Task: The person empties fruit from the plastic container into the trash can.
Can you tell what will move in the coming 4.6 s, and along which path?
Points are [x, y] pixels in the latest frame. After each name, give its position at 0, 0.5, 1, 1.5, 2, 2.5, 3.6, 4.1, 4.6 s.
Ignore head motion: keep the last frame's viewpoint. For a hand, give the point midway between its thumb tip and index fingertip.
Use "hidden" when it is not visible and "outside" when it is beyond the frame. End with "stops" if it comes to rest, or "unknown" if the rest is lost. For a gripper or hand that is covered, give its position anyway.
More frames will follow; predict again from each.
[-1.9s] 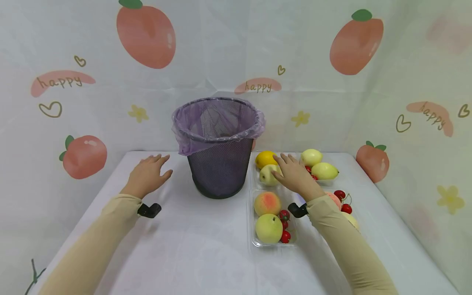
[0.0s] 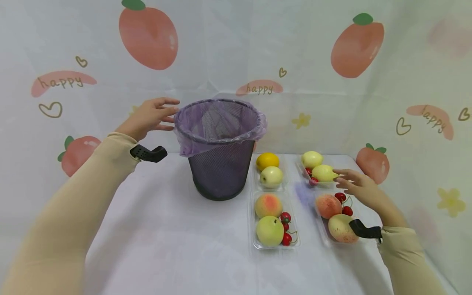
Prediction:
clear plastic container: [338, 220] [338, 220] [338, 220] [338, 220] [340, 219] [339, 219] [340, 218] [338, 218] [335, 210]
pink peach: [328, 206] [328, 206] [328, 206] [328, 206] [329, 206] [329, 206] [325, 204] [324, 204] [325, 196]
pale speckled peach: [343, 228] [343, 228] [343, 228] [343, 228] [344, 228] [343, 228] [333, 227] [332, 227] [330, 218]
left hand: [176, 104] [181, 115] stops
right hand: [335, 177] [366, 195] [357, 212] [356, 215] [355, 215] [354, 214] [351, 209] [353, 210] [354, 204]

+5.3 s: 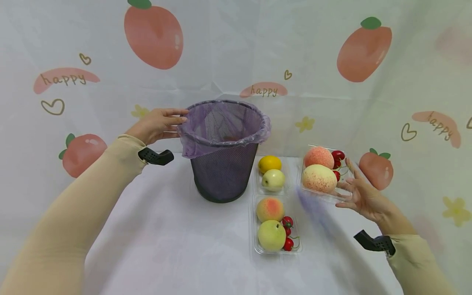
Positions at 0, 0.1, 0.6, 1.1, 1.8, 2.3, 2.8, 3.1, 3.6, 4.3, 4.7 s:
clear plastic container: [325, 174] [323, 167] [309, 128] [293, 105] [271, 95] [256, 98] [251, 99] [249, 100] [248, 99] stops
pink peach: [319, 159] [317, 152] [303, 113] [289, 90] [269, 80] [254, 84] [247, 86] [243, 88] stops
pale speckled peach: [319, 179] [316, 172] [300, 134] [285, 111] [263, 100] [249, 106] [243, 110] [242, 113] [244, 114] stops
dark red cherries: [337, 164] [335, 158] [322, 120] [309, 96] [288, 84] [271, 85] [261, 84] [256, 81] [252, 79] [246, 93] hidden
right hand: [347, 168] [345, 161] [331, 120] [314, 93] [291, 80] [273, 80] [262, 79] [257, 81] [254, 81] [250, 81] [248, 84]

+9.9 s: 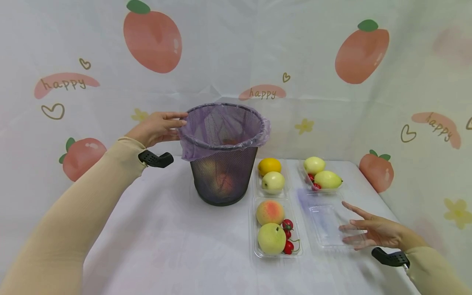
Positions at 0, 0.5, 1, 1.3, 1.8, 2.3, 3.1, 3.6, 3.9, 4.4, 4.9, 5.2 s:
right hand: [349, 214] [351, 219] [350, 221] [351, 221] [359, 212] [345, 190] [295, 209] [291, 217] [289, 219] [289, 217] [288, 213] [287, 213]

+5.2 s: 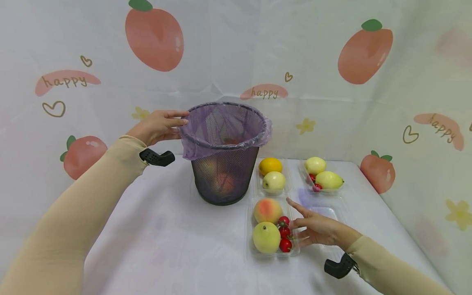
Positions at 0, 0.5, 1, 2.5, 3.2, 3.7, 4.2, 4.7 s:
clear plastic container: [274, 227] [274, 227] [273, 227] [304, 183] [305, 132] [287, 107] [267, 101] [257, 104]
orange-yellow peach: [268, 211] [268, 212] [267, 211] [295, 162] [298, 115] [282, 90] [268, 86] [258, 90]
yellow-green pear: [266, 238] [266, 237] [265, 237] [294, 192] [294, 138] [274, 113] [257, 107] [247, 113]
bunch of small red fruit: [285, 234] [285, 234] [283, 233] [317, 191] [318, 141] [298, 116] [279, 108] [266, 111]
right hand: [288, 213] [288, 216] [287, 216] [324, 169] [325, 116] [307, 92] [287, 84] [274, 86]

